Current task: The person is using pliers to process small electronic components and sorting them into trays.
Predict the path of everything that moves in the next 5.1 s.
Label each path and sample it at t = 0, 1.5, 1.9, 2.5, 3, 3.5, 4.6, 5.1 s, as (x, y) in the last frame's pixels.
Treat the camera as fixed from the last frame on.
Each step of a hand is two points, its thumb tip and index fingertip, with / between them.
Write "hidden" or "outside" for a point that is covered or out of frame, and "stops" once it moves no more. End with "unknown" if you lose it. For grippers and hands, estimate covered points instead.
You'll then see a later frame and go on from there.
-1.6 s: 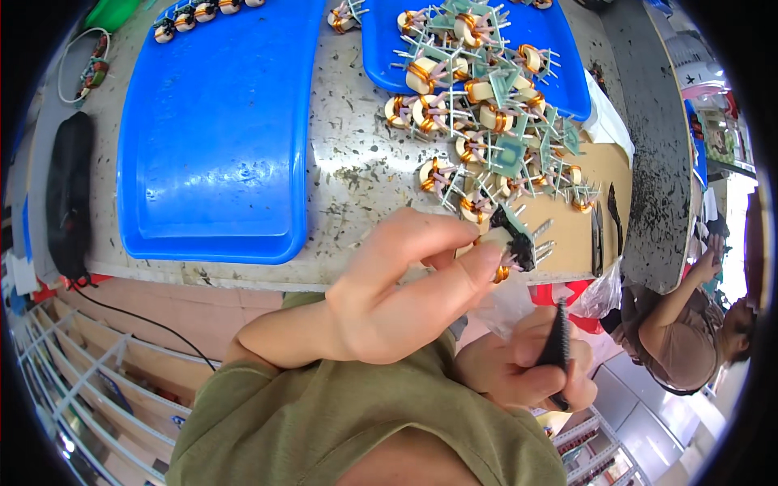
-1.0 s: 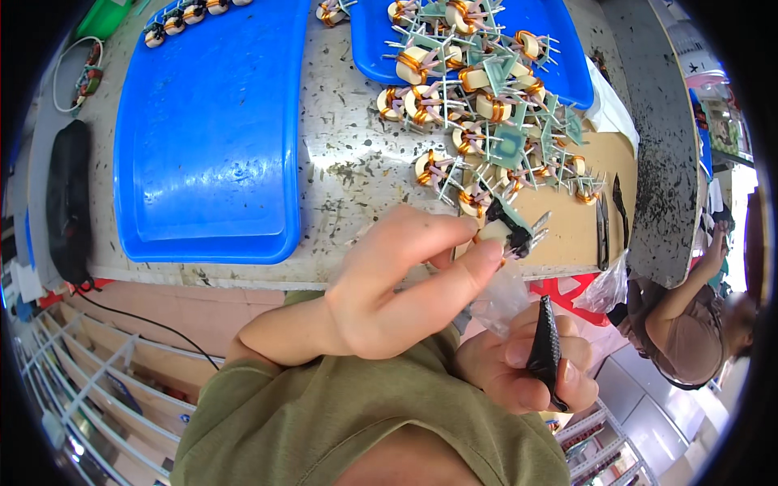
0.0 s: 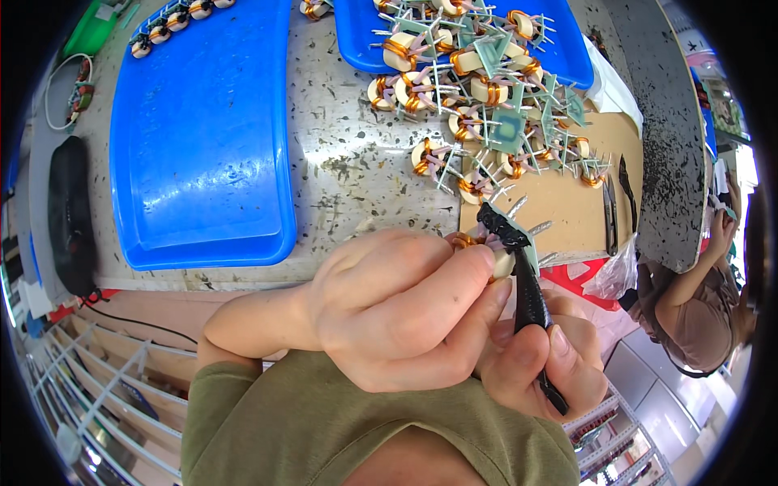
copper coil component on green board: (501, 245) (493, 236) (490, 238) (486, 237) (488, 235) (491, 220) (498, 238) (498, 238)
black cone-shaped glue bag: (531, 306) (508, 316) (506, 320) (497, 320) (500, 324) (513, 318) (507, 312) (506, 316)
left hand: (473, 283)/(480, 288) (458, 263)/(471, 259) (457, 267)/(466, 261) (453, 264)/(459, 261) (449, 271)/(455, 239) (448, 215)/(479, 238) (457, 246)/(490, 248) (460, 251)/(492, 242)
right hand: (486, 333)/(554, 339) (452, 346)/(525, 349) (453, 349)/(520, 353) (455, 351)/(520, 356) (465, 355)/(531, 350) (461, 351)/(541, 353) (464, 335)/(530, 341) (459, 340)/(526, 349)

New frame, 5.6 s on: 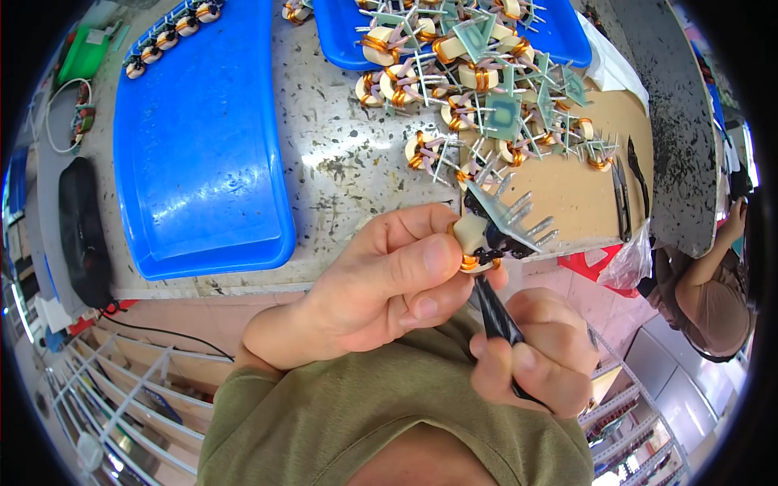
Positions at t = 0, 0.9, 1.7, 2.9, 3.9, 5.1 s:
copper coil component on green board: (486, 231) (494, 235) (209, 10) outside stops
black cone-shaped glue bag: (496, 320) (509, 309) (542, 314) hidden (581, 237) (592, 234)
left hand: (435, 235)/(491, 235) (447, 230)/(498, 254) (239, 31)/(208, 23) unknown
right hand: (468, 343)/(530, 354) (474, 333)/(540, 343) (528, 336)/(584, 338) (532, 281)/(544, 295) (584, 285)/(616, 274) (641, 232)/(630, 199)

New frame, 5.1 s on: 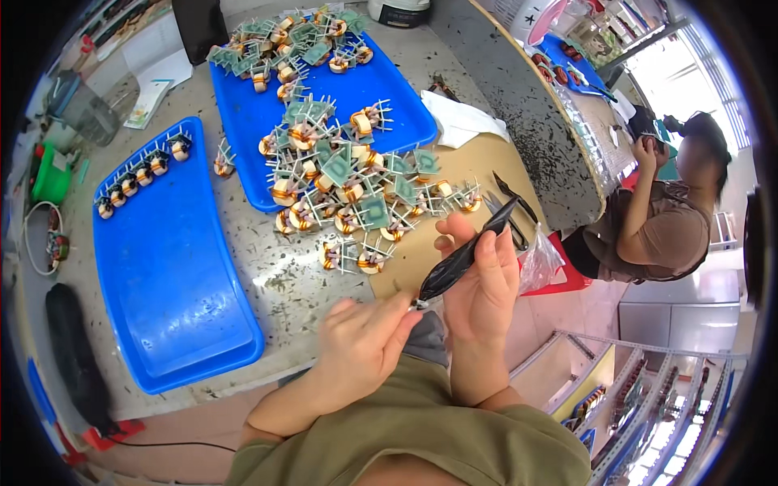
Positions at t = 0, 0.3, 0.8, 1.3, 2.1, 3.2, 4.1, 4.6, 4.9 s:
black cone-shaped glue bag: (459, 259) (464, 251) (468, 245) (472, 246) (440, 236) (405, 319) (386, 318) (388, 324) (388, 325)
copper coil component on green board: (336, 255) (336, 255) (336, 255) (336, 255) (333, 269) (341, 277) (342, 293) stops
left hand: (411, 318)/(408, 297) (407, 301)/(412, 284) (426, 319)/(420, 323) (429, 332)/(428, 325) (334, 289)/(323, 258) (343, 309)/(319, 277) (364, 334)/(311, 295) stops
right hand: (495, 237)/(480, 219) (445, 286)/(394, 253) (444, 280)/(431, 304) (460, 266)/(445, 284) (445, 250)/(439, 218) (392, 360)/(426, 327) (370, 355)/(405, 330) (373, 362)/(403, 339) (375, 360)/(409, 339)

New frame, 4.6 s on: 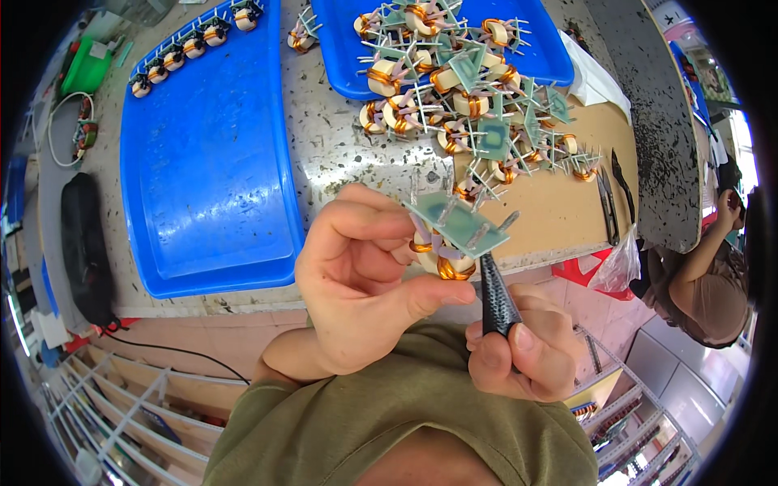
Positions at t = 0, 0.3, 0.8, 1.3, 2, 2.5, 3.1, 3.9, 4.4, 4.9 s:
black cone-shaped glue bag: (497, 301) (498, 303) (510, 300) (653, 318) (644, 316) (632, 290) (621, 249) (617, 147) stops
copper coil component on green board: (450, 241) (449, 243) (449, 246) (416, 211) (375, 166) (387, 204) (392, 209) (366, 178) (384, 187) (384, 187)
long black case: (86, 249) (86, 249) (86, 249) (86, 249) (86, 249) (86, 249) (86, 249) (86, 249) (86, 249) (105, 251)
left hand: (457, 304)/(401, 230) (454, 306)/(402, 231) (454, 311)/(401, 231) (408, 251)/(362, 192) (356, 187)/(350, 155) (400, 208)/(375, 190) (406, 220)/(387, 201) (359, 203)/(341, 182) (94, 247)/(69, 257) (93, 252)/(91, 256)
right hand: (449, 335)/(513, 331) (454, 335)/(520, 333) (458, 335)/(528, 331) (651, 338)/(655, 322) (641, 322)/(653, 310) (622, 298)/(643, 272) (610, 262)/(625, 236) (642, 180)/(658, 143) (695, 193)/(699, 177) (691, 77)/(696, 66)

